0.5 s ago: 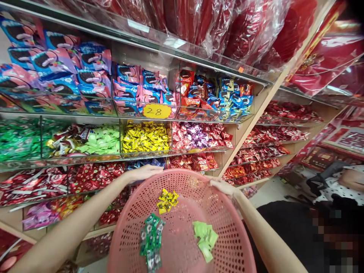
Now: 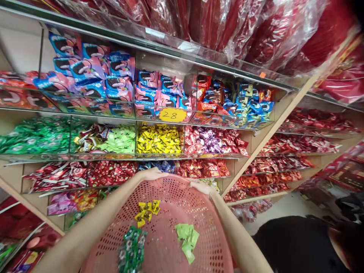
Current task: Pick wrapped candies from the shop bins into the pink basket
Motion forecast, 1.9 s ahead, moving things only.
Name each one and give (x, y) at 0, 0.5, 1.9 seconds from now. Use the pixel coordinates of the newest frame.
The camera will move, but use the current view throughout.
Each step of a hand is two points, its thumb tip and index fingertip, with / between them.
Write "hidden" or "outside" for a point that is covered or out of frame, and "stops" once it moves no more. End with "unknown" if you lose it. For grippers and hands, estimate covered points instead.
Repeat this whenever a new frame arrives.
pink perforated plastic basket: (162, 237) (155, 234) (127, 236)
left hand: (169, 174)/(163, 183) (154, 179)/(146, 187) (133, 177)/(128, 186)
right hand: (190, 186)/(182, 183) (175, 185)/(168, 183) (171, 170)/(172, 176)

